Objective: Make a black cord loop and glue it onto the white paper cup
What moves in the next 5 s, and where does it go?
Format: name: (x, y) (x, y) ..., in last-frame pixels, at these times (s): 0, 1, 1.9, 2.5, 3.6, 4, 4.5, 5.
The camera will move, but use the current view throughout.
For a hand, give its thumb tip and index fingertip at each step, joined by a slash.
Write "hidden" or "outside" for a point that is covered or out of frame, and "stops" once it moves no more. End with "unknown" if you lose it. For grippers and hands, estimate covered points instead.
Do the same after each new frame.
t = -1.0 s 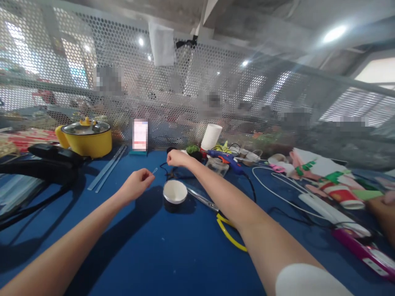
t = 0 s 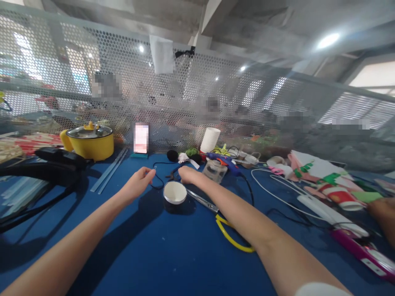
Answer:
dark-handled pliers: (175, 173) hidden (241, 215) (231, 216) (225, 215) (228, 214) (230, 217) (227, 215)
left hand: (156, 170)/(155, 176) (188, 193)/(177, 204) (198, 207)/(202, 215) (198, 207)/(199, 211) (195, 206)/(192, 217) (200, 206)/(205, 208) (201, 209)/(207, 210) (201, 208)/(205, 213)
right hand: (176, 177)/(176, 173) (220, 171)/(207, 177) (210, 218)/(206, 193) (208, 220)/(202, 196) (207, 222)/(200, 202) stops

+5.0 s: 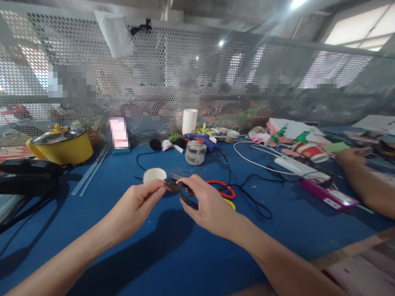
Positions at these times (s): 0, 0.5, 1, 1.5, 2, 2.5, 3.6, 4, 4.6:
thin silver wire: (167, 184) hidden hidden hidden hidden (161, 186) (145, 218) (161, 192) (159, 193)
left hand: (167, 189)/(176, 193) (167, 189)/(177, 191) (164, 187)/(171, 194) (165, 187)/(163, 196) (165, 188)/(165, 196) (165, 187)/(163, 196) (165, 192)/(166, 199) (165, 190)/(161, 198) (165, 193)/(160, 201)
right hand: (183, 200)/(175, 186) (184, 199)/(176, 189) (183, 199)/(175, 192) (178, 201)/(175, 184) (178, 200)/(175, 187) (176, 200)/(174, 190) (176, 204)/(173, 204) (177, 203)/(174, 191) (176, 204)/(174, 194)

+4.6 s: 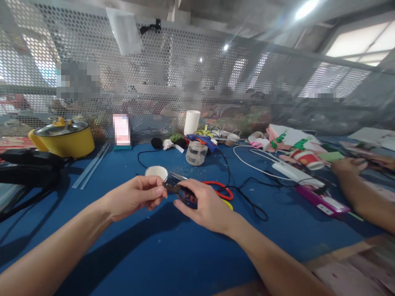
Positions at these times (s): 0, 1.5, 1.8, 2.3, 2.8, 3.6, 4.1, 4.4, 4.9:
thin silver wire: (162, 189) (163, 193) (152, 210) (159, 208) (163, 204) (157, 186) (142, 218) (164, 182) (151, 178)
left hand: (168, 189)/(163, 197) (168, 187)/(164, 195) (166, 189)/(162, 197) (166, 186)/(164, 188) (164, 189)/(168, 184) (168, 179)/(167, 188) (166, 186)/(168, 181) (166, 184)/(166, 185) (169, 177)/(163, 187)
right hand: (177, 201)/(175, 191) (176, 200)/(173, 195) (176, 200)/(173, 196) (177, 199)/(175, 201) (175, 197)/(172, 200) (181, 194)/(176, 186) (178, 192)/(175, 194) (176, 196)/(172, 197) (175, 195)/(173, 189)

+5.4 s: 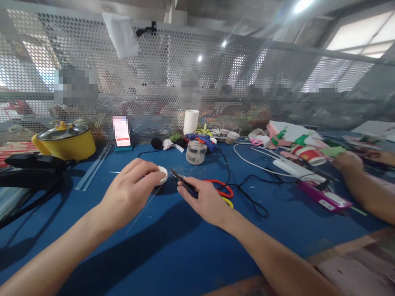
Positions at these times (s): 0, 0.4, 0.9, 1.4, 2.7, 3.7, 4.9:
thin silver wire: (154, 192) (163, 178) (157, 192) (157, 197) (158, 196) (156, 193) (162, 179)
dark-handled pliers: (185, 183) (180, 187) (179, 187) (181, 186) (180, 188) (181, 186) (178, 189)
left hand: (158, 179)/(165, 178) (165, 178)/(162, 183) (165, 177)/(163, 183) (168, 182)/(163, 190) (165, 175)/(162, 184) (166, 176)/(163, 186) (167, 176)/(162, 182)
right hand: (179, 188)/(177, 189) (175, 192)/(171, 194) (173, 195)/(171, 188) (177, 192)/(177, 187) (173, 194)/(172, 197) (175, 192)/(174, 192) (171, 195)/(171, 195)

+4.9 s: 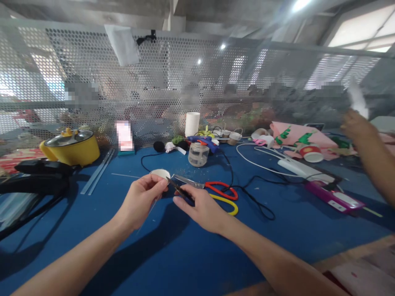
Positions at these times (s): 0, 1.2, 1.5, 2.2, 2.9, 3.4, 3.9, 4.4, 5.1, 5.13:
thin silver wire: (165, 183) (160, 196) (164, 180) (170, 180) stops
dark-handled pliers: (181, 192) (186, 185) (184, 188) (182, 191) (181, 193) (188, 182) (183, 190) stops
left hand: (170, 180)/(165, 186) (164, 184)/(169, 180) (168, 179)/(168, 190) (165, 188)/(170, 187) (165, 191)/(169, 190) (169, 184)/(170, 196) (170, 181)/(169, 189) (170, 183)/(168, 189) (162, 185)/(170, 180) (162, 185)/(170, 180)
right hand: (174, 198)/(174, 198) (180, 192)/(180, 199) (180, 193)/(178, 192) (175, 198)/(175, 202) (175, 199)/(178, 207) (182, 186)/(182, 191) (177, 195)/(175, 198) (175, 198)/(176, 202) (177, 195)/(183, 205) (177, 195)/(182, 205)

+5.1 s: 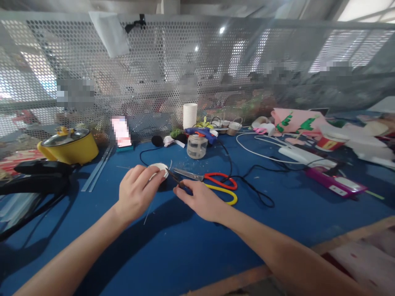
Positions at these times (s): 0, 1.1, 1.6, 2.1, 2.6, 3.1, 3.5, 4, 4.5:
dark-handled pliers: (181, 185) (181, 185) (186, 175) (182, 183) (178, 184) (182, 177) (179, 184) (182, 179) (180, 184)
left hand: (159, 179)/(166, 174) (162, 178)/(165, 178) (162, 174)/(164, 182) (163, 174)/(162, 178) (168, 175)/(163, 179) (159, 180)/(170, 174) (162, 180)/(167, 179) (164, 175)/(164, 187) (164, 173)/(163, 179)
right hand: (174, 188)/(179, 197) (175, 187)/(176, 194) (180, 178)/(181, 183) (175, 186)/(176, 191) (172, 190)/(174, 191) (176, 182)/(177, 191) (172, 190)/(178, 200) (177, 183)/(179, 191) (174, 188)/(178, 197)

